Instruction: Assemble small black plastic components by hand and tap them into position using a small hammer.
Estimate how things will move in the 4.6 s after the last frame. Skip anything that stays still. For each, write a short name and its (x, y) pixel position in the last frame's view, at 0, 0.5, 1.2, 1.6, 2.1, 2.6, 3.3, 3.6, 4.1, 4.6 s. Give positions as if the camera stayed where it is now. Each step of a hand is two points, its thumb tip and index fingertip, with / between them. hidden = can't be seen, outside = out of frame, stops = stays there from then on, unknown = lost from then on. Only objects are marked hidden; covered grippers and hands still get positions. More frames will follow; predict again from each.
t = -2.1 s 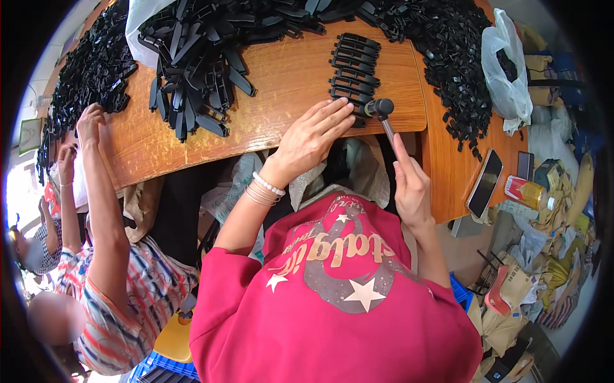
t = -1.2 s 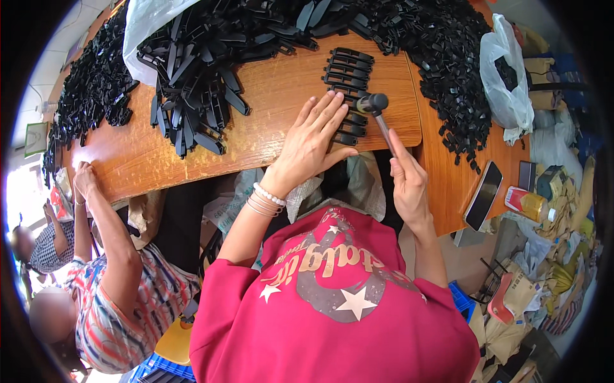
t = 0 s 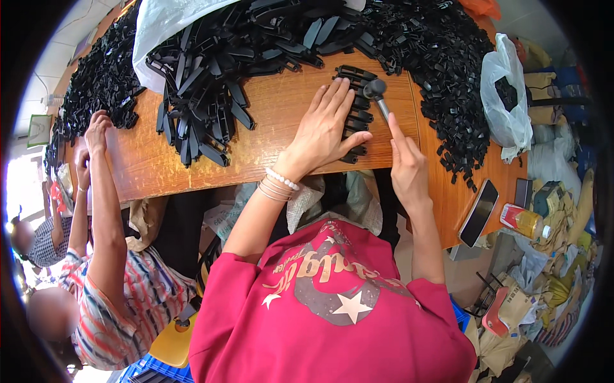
small hammer: (385, 111) (387, 103) (506, 174) (499, 189) stops
row of long black plastic parts: (353, 113) (353, 113) (353, 113) (353, 113) (351, 115) (337, 120) (326, 109) (327, 110) (343, 107) (348, 107)
left hand: (370, 137)/(350, 91) (376, 126)/(353, 80) (371, 117)/(358, 76) (370, 112)/(369, 76) (375, 110)/(371, 77) (347, 101)/(324, 75) (315, 132)/(296, 96) (285, 141)/(287, 118) (321, 157)/(322, 141) (326, 154)/(324, 130)
right hand: (397, 142)/(397, 113) (397, 128)/(396, 101) (488, 188)/(500, 176) (491, 200)/(500, 192) (335, 169)/(333, 163) (353, 149)/(364, 139) (357, 116)/(346, 93) (369, 100)/(362, 84) (382, 73)/(373, 63) (398, 77)/(404, 80)

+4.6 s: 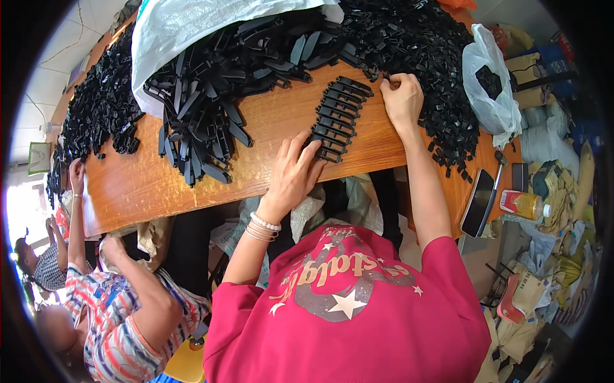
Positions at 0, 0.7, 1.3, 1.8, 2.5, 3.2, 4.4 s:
small black plastic clip: (387, 79) (348, 147) (328, 155) (324, 154) (330, 155) stops
small black plastic clip: hidden hidden hidden hidden (383, 80) (342, 143) (337, 143)
right hand: (384, 81)/(390, 83) (354, 146)/(358, 142) (335, 160)/(334, 155) (335, 160)/(331, 156) (389, 80)/(385, 72) (343, 141)/(347, 141) (339, 140)/(348, 141)

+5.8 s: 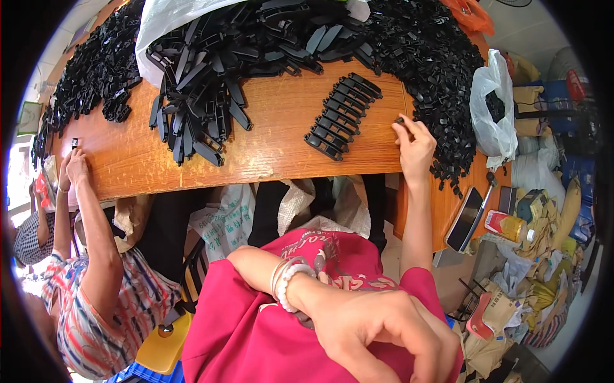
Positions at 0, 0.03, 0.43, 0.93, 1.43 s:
small black plastic clip: (399, 121) (396, 121) (379, 122) (349, 133) (341, 133)
left hand: outside outside outside (342, 133)/(343, 129) (321, 144)/(328, 129)
right hand: (394, 127)/(398, 115) (394, 126)/(399, 116) (380, 128)/(383, 116) (351, 143)/(352, 129) (346, 138)/(345, 132)

